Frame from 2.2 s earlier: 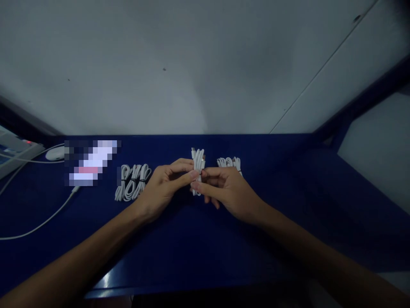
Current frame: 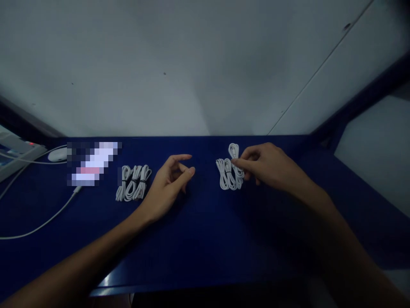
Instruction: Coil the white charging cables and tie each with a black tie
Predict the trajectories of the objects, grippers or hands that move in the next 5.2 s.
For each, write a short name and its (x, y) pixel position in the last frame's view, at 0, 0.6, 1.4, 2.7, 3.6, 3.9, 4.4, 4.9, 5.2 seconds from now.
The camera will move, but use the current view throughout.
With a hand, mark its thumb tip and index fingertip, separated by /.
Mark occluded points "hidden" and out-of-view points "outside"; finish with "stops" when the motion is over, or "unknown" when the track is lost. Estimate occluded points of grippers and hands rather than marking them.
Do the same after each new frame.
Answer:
coiled white charging cable with black tie: (236, 163) (236, 170) (234, 170) (234, 172) hidden hidden (233, 172) stops
coiled white USB charging cable: (143, 181) (143, 181) (143, 181) hidden (213, 176) (215, 168) (212, 170) (204, 167) (202, 166)
black twist tie: (143, 181) (143, 181) (143, 181) hidden (209, 177) (212, 169) (209, 172) (203, 170) (201, 170)
left hand: (197, 168)/(194, 158) (198, 171)/(196, 160) (200, 173)/(198, 163) (176, 159)/(165, 168) (212, 177)/(213, 179) (209, 165)/(217, 172) (204, 173)/(213, 179) (203, 175)/(201, 157) (205, 176)/(206, 166)
right hand: (234, 162)/(239, 171) (233, 169)/(241, 176) (235, 171)/(237, 176) (229, 158)/(240, 176) (215, 159)/(205, 160) (215, 154)/(215, 162) (226, 154)/(210, 151) (204, 172)/(208, 171) (205, 170)/(210, 174)

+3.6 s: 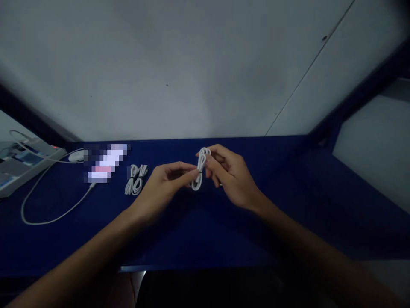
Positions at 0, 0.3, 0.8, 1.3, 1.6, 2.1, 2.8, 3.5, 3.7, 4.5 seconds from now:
coiled white USB charging cable: (201, 169) (204, 164) (202, 166) (197, 164) (195, 163) (191, 162) (192, 165) (195, 164) (190, 163) (195, 164)
black twist tie: (199, 171) (203, 165) (200, 168) (196, 167) (195, 166) (195, 164) (194, 164) (201, 167) (193, 163) (199, 167)
left hand: (202, 172)/(204, 173) (201, 162)/(208, 168) (198, 169)/(205, 174) (196, 171)/(197, 156) (197, 172)/(199, 163) (196, 168)/(195, 164) (194, 164)/(193, 167) (195, 172)/(196, 166) (194, 166)/(192, 165) (195, 170)/(197, 165)
right hand: (203, 156)/(198, 158) (205, 152)/(206, 159) (215, 153)/(202, 151) (197, 168)/(201, 167) (199, 167)/(203, 170) (202, 164)/(203, 170) (203, 164)/(200, 166) (199, 165)/(201, 175) (201, 168)/(195, 166) (200, 166)/(211, 177)

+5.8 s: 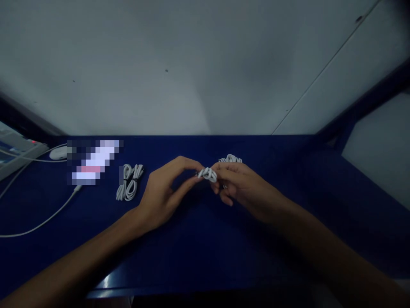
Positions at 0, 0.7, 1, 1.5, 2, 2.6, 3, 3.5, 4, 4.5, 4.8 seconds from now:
coiled white USB charging cable: (207, 175) (202, 177) (200, 179) (201, 178) (176, 160) (180, 172) (175, 167) (163, 163) (171, 163) (200, 179) (193, 172)
black twist tie: hidden (206, 178) (206, 177) (212, 160) (209, 164) (206, 169) (207, 168) hidden hidden hidden hidden
left hand: (200, 180)/(206, 172) (203, 176)/(209, 177) (204, 179)/(207, 177) (202, 180)/(205, 181) (181, 156)/(185, 159) (201, 173)/(203, 185) (195, 164)/(196, 177) (183, 157)/(183, 165) (168, 154)/(183, 152) (206, 191)/(204, 199) (205, 180)/(193, 165)
right hand: (206, 171)/(209, 182) (210, 165)/(209, 172) (209, 163)/(209, 170) (213, 158)/(214, 164) (219, 153)/(219, 158) (211, 165)/(210, 168) (212, 164)/(210, 168) (219, 162)/(224, 169) (209, 172)/(220, 182) (204, 177)/(198, 165) (208, 171)/(203, 179)

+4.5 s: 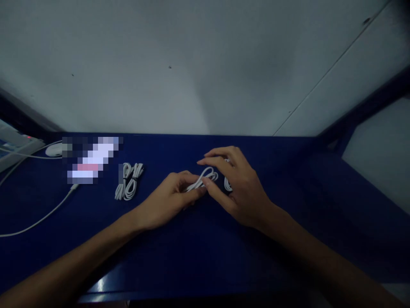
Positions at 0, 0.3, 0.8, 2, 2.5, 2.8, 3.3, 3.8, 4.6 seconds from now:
coiled white USB charging cable: (202, 180) (195, 173) (201, 175) (203, 182) (198, 181) (197, 181) (199, 185) (199, 178) (198, 175)
left hand: (208, 192)/(205, 200) (207, 181)/(196, 165) (202, 167)/(211, 160) (206, 173)/(207, 163) (204, 179)/(200, 161) (201, 175)/(201, 163) (195, 169)/(201, 169) (190, 158)/(198, 155) (189, 157)/(196, 151)
right hand: (206, 178)/(200, 166) (211, 172)/(206, 180) (206, 172)/(201, 178) (205, 179)/(203, 171) (204, 174)/(201, 180) (202, 176)/(201, 183) (204, 170)/(210, 187) (205, 170)/(200, 181) (208, 166)/(200, 173)

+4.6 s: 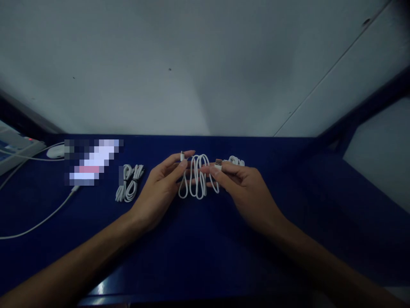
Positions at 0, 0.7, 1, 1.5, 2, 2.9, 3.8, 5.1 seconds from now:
coiled white USB charging cable: (199, 176) (201, 180) (201, 181) (206, 178) (218, 178) (209, 175) (202, 173) (202, 175)
left hand: (190, 159)/(196, 152) (199, 170)/(193, 161) (203, 173)/(195, 160) (200, 169)/(199, 158) (203, 182)/(203, 166) (194, 168)/(194, 171) (191, 163)/(200, 160) (195, 165)/(205, 159)
right hand: (209, 167)/(201, 175) (206, 170)/(194, 170) (207, 170)/(193, 171) (214, 164)/(202, 167) (220, 158)/(214, 174) (218, 159)/(209, 170) (225, 154)/(215, 162) (215, 161)/(199, 177)

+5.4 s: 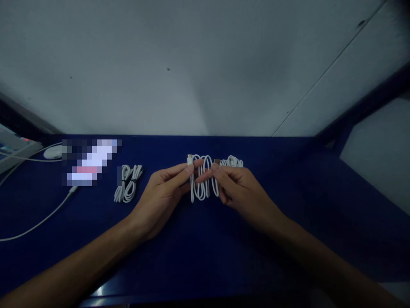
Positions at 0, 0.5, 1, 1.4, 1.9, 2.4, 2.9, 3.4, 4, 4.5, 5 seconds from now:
coiled white USB charging cable: (202, 177) (201, 178) (199, 178) (198, 180) (203, 180) (206, 179) (206, 180) (201, 182) (200, 183) stops
left hand: (195, 165)/(207, 165) (194, 162)/(207, 163) (187, 158)/(197, 162) (187, 157)/(195, 154) (201, 171)/(204, 174) (201, 172)/(203, 181) (200, 170)/(206, 171) (202, 173)/(197, 169) (199, 171)/(208, 172) (203, 173)/(208, 178) (203, 175)/(209, 179)
right hand: (210, 164)/(196, 180) (207, 168)/(194, 184) (205, 172)/(190, 184) (205, 172)/(189, 181) (210, 173)/(197, 183) (215, 167)/(207, 184) (210, 168)/(204, 186) (211, 169)/(215, 198) (207, 172)/(201, 190) (209, 173)/(212, 197) (206, 177)/(211, 195)

